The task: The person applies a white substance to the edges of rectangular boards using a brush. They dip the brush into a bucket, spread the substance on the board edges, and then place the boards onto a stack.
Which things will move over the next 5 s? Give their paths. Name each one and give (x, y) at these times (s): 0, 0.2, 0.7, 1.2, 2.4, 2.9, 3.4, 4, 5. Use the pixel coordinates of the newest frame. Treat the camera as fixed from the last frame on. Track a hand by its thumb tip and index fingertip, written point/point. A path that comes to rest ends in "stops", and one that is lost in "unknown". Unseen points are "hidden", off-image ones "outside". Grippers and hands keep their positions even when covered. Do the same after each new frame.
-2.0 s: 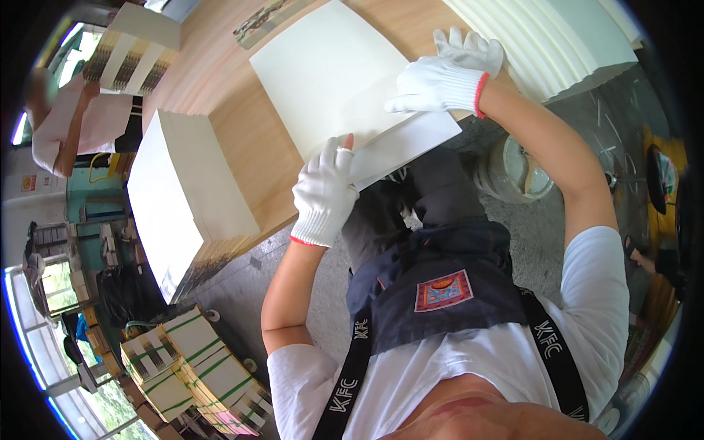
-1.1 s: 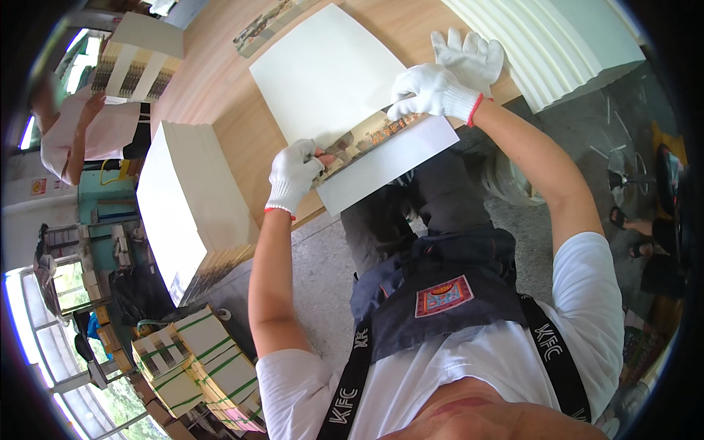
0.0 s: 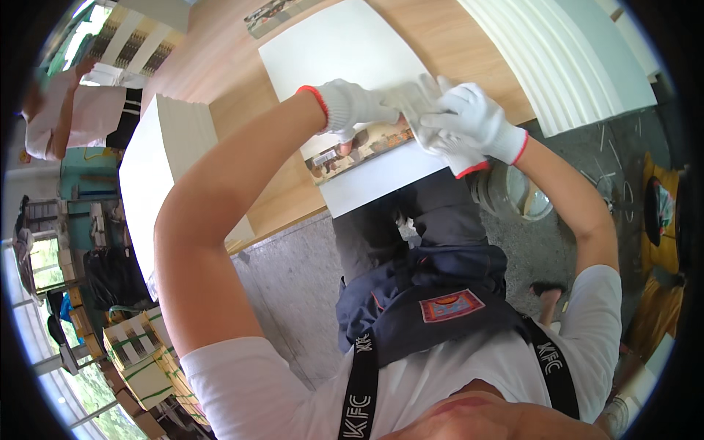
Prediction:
white board with printed edge: (341, 71) (345, 71) (345, 73) (342, 77) (297, 90) (148, 198) (151, 201) (143, 192) (143, 192)
white board with printed edge: (616, 53) (616, 53) (616, 53) (616, 53) (616, 53) (616, 53) (616, 53) (616, 53) (614, 36)
spare white glove with red cuff: (440, 132) (377, 174) (396, 166) (474, 74) (485, 82) stops
left hand: (336, 146)/(396, 123) (355, 146)/(386, 114) (339, 132)/(396, 122) (376, 131)/(396, 115) (248, 174)/(237, 159) (143, 278)/(141, 270) (148, 270)/(141, 263) (435, 61)/(430, 38) outside
right hand: (444, 130)/(430, 118) (369, 172)/(361, 167) (390, 158)/(382, 154) (448, 98)/(437, 77) (375, 60)/(362, 57) (170, 161)/(191, 140) (171, 175)/(194, 156) (338, 216)/(348, 197) (502, 192)/(488, 190)

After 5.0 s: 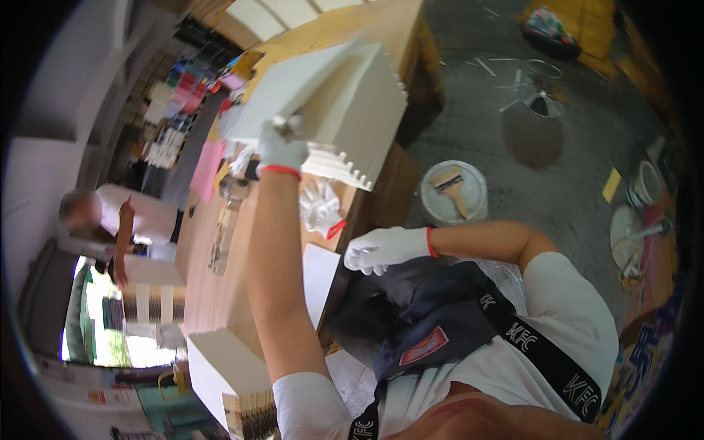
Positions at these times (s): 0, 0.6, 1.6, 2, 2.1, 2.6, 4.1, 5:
white board with printed edge: (297, 86) (258, 194) (285, 278) (287, 276) (287, 276) (286, 274) (277, 276) (276, 274)
left hand: (262, 120)/(270, 111) (220, 275)/(234, 263) (297, 337)/(278, 339) (313, 338)/(297, 342) (313, 338)/(297, 342) (314, 338)/(291, 336) (299, 325)/(296, 318) (296, 316)/(284, 286)
right hand: (347, 270)/(354, 271) (298, 180)/(295, 199) (309, 245)/(303, 223) (338, 261)/(318, 231) (337, 262)/(318, 231) (338, 263)/(318, 232) (300, 274)/(315, 250) (307, 265)/(308, 259)

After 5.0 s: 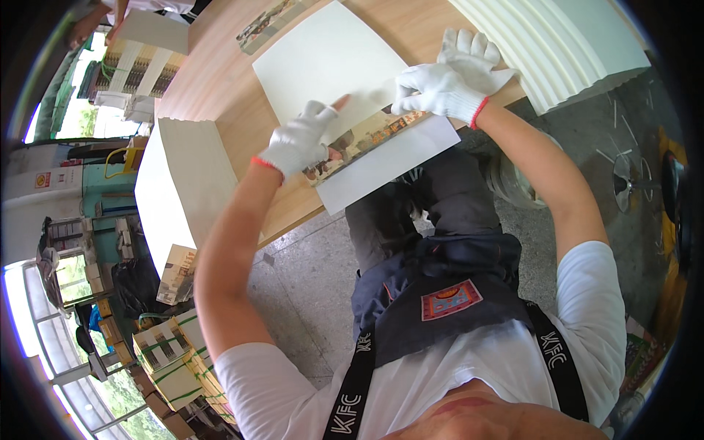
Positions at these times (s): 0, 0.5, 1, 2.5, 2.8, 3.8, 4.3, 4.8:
white board with printed edge: (336, 88) (337, 78) (332, 76) (342, 78) (338, 85) (286, 96) (144, 217) (167, 209)
spare white glove with red cuff: (473, 63) (459, 78) (384, 168) (463, 86) (475, 68) stops
left hand: (336, 156)/(347, 111) (334, 150)/(396, 121) (351, 138)/(391, 113) (351, 140)/(386, 115) (369, 170)/(373, 150) (238, 173)/(238, 164) (153, 294)/(160, 290) (165, 280)/(175, 275)
right hand: (401, 109)/(406, 104) (466, 61)/(457, 51) (381, 156)/(375, 155) (457, 83)/(452, 70) (432, 110)/(407, 100) (356, 56)/(346, 58) (167, 177)/(174, 161) (179, 181)/(198, 160)

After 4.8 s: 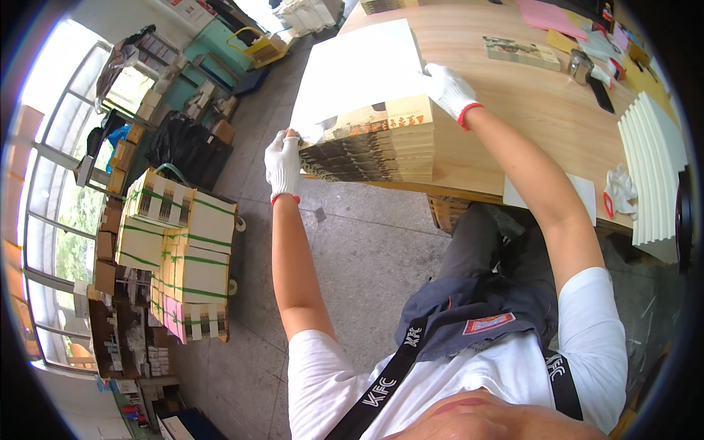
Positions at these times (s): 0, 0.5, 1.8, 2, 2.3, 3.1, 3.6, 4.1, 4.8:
white board with printed edge: (361, 82) (371, 67) stops
white board with printed edge: (668, 148) (668, 148) (675, 163) hidden (664, 152) (535, 139) (542, 141) stops
left hand: (290, 132)/(296, 138) (465, 84)/(443, 44) (667, 155)/(666, 161) (664, 156)/(665, 159) (642, 124)/(647, 132) (497, 142)/(489, 134) (495, 195)/(487, 166) stops
right hand: (408, 75)/(422, 80) (475, 133)/(475, 131) (669, 243)/(673, 225) unknown

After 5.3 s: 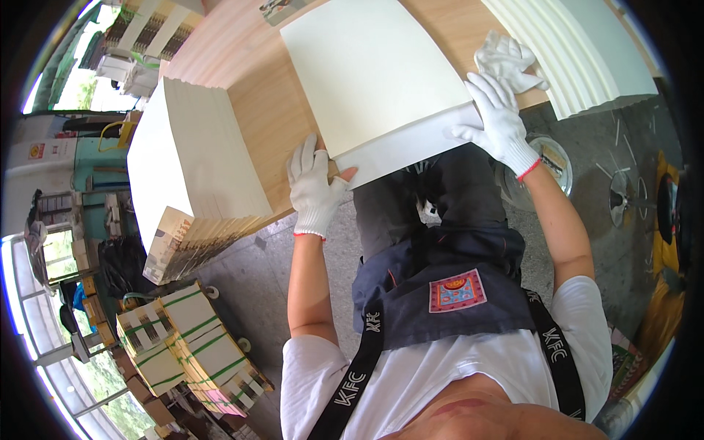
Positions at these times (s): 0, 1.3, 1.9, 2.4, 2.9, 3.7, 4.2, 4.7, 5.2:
white board with printed edge: (374, 71) (366, 69) (371, 70) (372, 69) (372, 66) (371, 63) (370, 62) (374, 54) (371, 52)
spare white glove with red cuff: (507, 62) (507, 62) (507, 62) (507, 62) (507, 62) (507, 62) (507, 62) (507, 62) (483, 71)
left hand: (352, 172)/(322, 146) (366, 184)/(364, 135) (345, 171)/(326, 160) (345, 172)/(326, 156) (374, 180)/(364, 130) (355, 130)/(340, 129) (354, 130)/(338, 133) (354, 128)/(405, 101) (353, 125)/(419, 103)
right hand: (455, 127)/(471, 78) (425, 101)/(448, 99) (458, 124)/(472, 79) unknown

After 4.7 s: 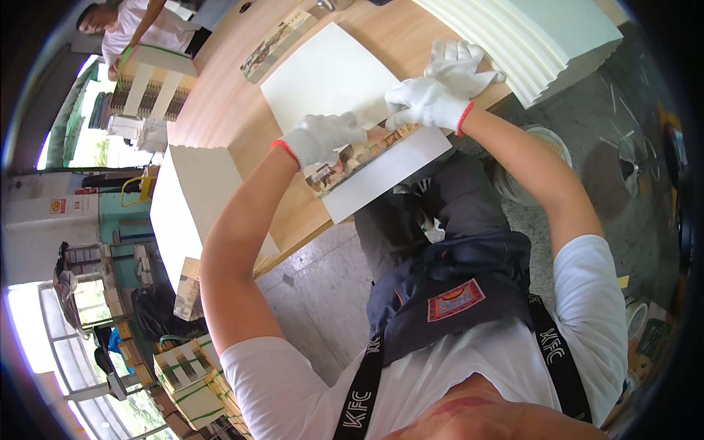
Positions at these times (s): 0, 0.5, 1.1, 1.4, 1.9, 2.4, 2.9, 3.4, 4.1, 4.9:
white board with printed edge: (336, 97) (332, 95) (335, 95) (332, 93) (331, 90) (335, 96) (328, 95) (333, 100) (267, 135) (173, 246)
spare white glove with red cuff: (459, 69) (434, 85) (323, 221) (312, 222) (349, 198) (417, 147) (460, 73) stops
left hand: (333, 168)/(375, 132) (333, 165)/(388, 131) (378, 141)/(391, 117) (345, 153)/(386, 122) (346, 141)/(393, 125) (335, 168)/(373, 132) (368, 153)/(379, 133) (314, 176)/(320, 171) (249, 221)/(245, 212) (179, 300)/(187, 296)
right hand: (393, 123)/(401, 116) (443, 75)/(430, 65) (336, 195)/(332, 191) (325, 196)/(325, 193) (365, 175)/(364, 170) (434, 122)/(425, 117) (413, 122)/(399, 111) (422, 102)/(409, 77) (347, 91)/(340, 91) (187, 207)/(210, 190)

